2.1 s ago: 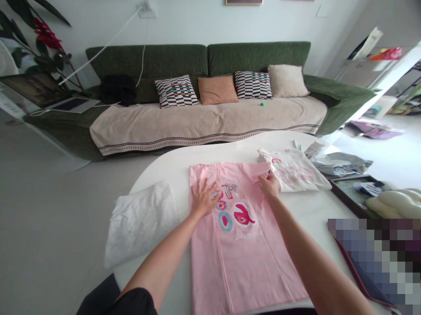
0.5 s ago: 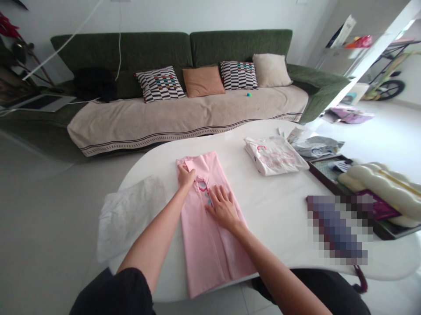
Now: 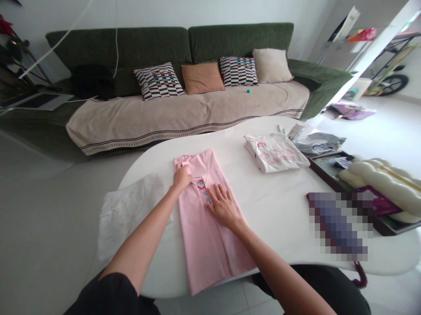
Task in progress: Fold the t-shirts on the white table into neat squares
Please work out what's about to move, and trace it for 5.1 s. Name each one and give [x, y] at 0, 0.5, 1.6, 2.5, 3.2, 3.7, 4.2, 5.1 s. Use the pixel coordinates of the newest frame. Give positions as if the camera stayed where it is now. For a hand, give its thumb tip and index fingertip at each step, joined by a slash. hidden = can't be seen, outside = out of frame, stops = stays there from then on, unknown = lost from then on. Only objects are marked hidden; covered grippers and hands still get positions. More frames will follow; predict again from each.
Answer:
pink t-shirt: [207, 220] [209, 225] [218, 306] [213, 216] [215, 219] [211, 220] [211, 220] [213, 216]
left hand: [192, 174]/[191, 163] [217, 211]/[215, 189] outside [189, 187]/[190, 180] [218, 211]/[217, 196] [217, 212]/[218, 196] [198, 199]/[194, 184] [187, 192]/[184, 185]
right hand: [206, 204]/[209, 189] [231, 227]/[221, 212] outside [232, 184]/[231, 181] [242, 231]/[245, 232] [229, 210]/[227, 194] [218, 199]/[220, 184] [235, 187]/[235, 177]

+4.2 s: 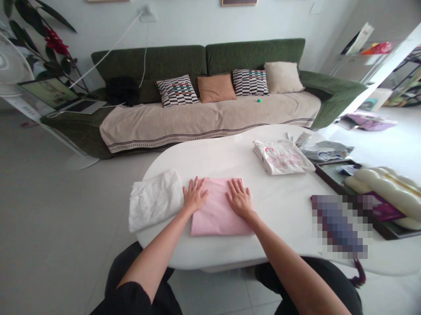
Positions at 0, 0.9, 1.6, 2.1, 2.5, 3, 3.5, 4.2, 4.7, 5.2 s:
pink t-shirt: [220, 207] [222, 208] [229, 173] [234, 200] [245, 225] [244, 224] [246, 223] [258, 245] [307, 178] [291, 153]
left hand: [210, 192]/[207, 180] [201, 186]/[198, 180] [216, 196]/[220, 190] [208, 209]/[211, 200] [255, 278]/[262, 264] [217, 188]/[217, 185] [222, 184]/[221, 182] [228, 253]/[227, 239] [259, 172]/[260, 172] [277, 164]/[272, 163]
right hand: [228, 194]/[229, 182] [243, 185]/[243, 177] [261, 168]/[261, 165] [237, 234]/[230, 228] [272, 210]/[267, 203] [270, 196]/[270, 194] [273, 195]/[272, 192] [279, 256]/[274, 253] [319, 172]/[316, 172] [309, 158]/[311, 156]

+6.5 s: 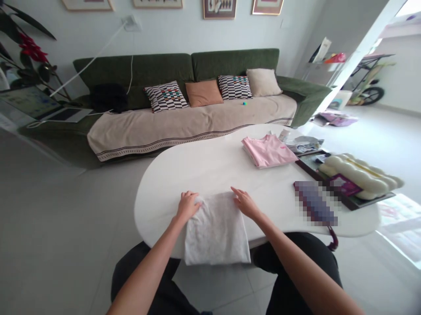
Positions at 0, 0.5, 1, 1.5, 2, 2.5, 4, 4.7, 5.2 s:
light grey t-shirt with blue print: [216, 229] [215, 230] [211, 181] [217, 158] [219, 198] [221, 202] stops
left hand: [199, 203]/[199, 194] [186, 247]/[200, 248] [164, 157]/[157, 162] [182, 188]/[182, 189] [197, 203]/[200, 198] [206, 197]/[204, 185] [180, 174]/[178, 170] [177, 174]/[174, 173] [172, 175]/[172, 174]
right hand: [237, 200]/[232, 190] [253, 237]/[237, 242] [256, 134]/[258, 142] [267, 177]/[265, 179] [249, 212]/[241, 206] [243, 207]/[243, 194] [197, 255]/[195, 232] [206, 243]/[197, 236] [201, 238]/[197, 236]

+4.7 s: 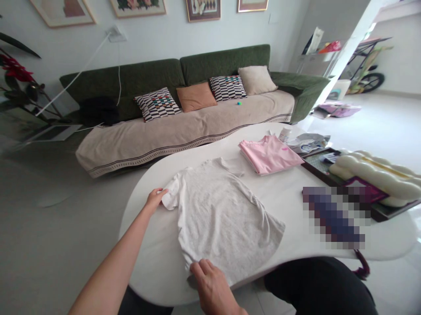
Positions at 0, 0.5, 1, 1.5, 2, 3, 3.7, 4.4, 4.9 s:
light grey t-shirt with blue print: [224, 217] [223, 216] [233, 214] [234, 213] [233, 213] [233, 220] [221, 219] [217, 214] [218, 215]
left hand: [167, 192]/[164, 190] [162, 193]/[161, 191] [191, 162]/[190, 164] [203, 165]/[203, 164] [215, 187]/[210, 176] [217, 169]/[217, 169] [200, 182]/[196, 173] [228, 302]/[235, 265] [222, 300]/[234, 272]
right hand: [202, 283]/[190, 275] [195, 279]/[189, 276] [235, 245]/[232, 239] [243, 244]/[238, 239] [227, 266]/[222, 239] [273, 235]/[263, 227] [251, 262]/[241, 232] [241, 281]/[238, 233] [264, 281]/[239, 246]

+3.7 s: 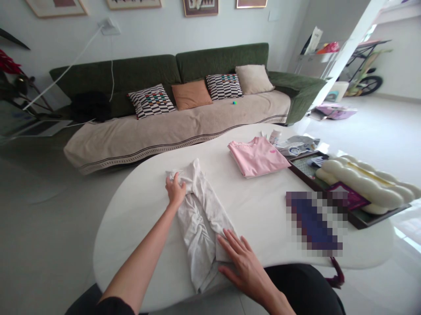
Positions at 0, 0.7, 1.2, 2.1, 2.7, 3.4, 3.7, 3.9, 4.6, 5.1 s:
light grey t-shirt with blue print: [201, 223] [195, 218] [196, 219] [191, 247] [196, 217] [200, 219] [200, 219] [200, 216] [187, 228] [184, 217]
left hand: [184, 183]/[181, 174] [197, 310]/[208, 272] [190, 309]/[207, 279] [173, 283]/[180, 282] [175, 201]/[175, 198] [188, 199]/[190, 191] [177, 196]/[181, 194] [177, 190]/[179, 189] [162, 200]/[165, 197] [191, 255]/[204, 237]
right hand: [224, 269]/[218, 237] [213, 288]/[215, 238] [237, 289]/[215, 252] [224, 261]/[222, 265] [210, 190]/[209, 178] [200, 196]/[201, 187] [209, 185]/[206, 185] [209, 182]/[207, 182] [209, 192]/[205, 189] [234, 202]/[221, 189]

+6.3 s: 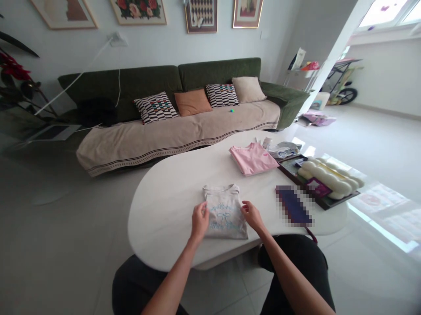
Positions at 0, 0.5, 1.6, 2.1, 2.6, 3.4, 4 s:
pink t-shirt: [253, 158] [253, 158] [253, 158] [253, 158] [253, 158] [250, 168] [233, 178]
light grey t-shirt with blue print: [224, 213] [224, 213] [224, 214] [231, 223] [252, 136] [254, 155] [235, 167]
left hand: [210, 211]/[211, 206] [210, 193]/[209, 192] [209, 223]/[205, 218] [220, 232]/[221, 225] [242, 138]/[240, 137] [202, 218]/[201, 210] [197, 223]/[195, 214]
right hand: [243, 208]/[241, 202] [235, 193]/[236, 193] [241, 218]/[243, 214] [250, 227]/[246, 223] unknown

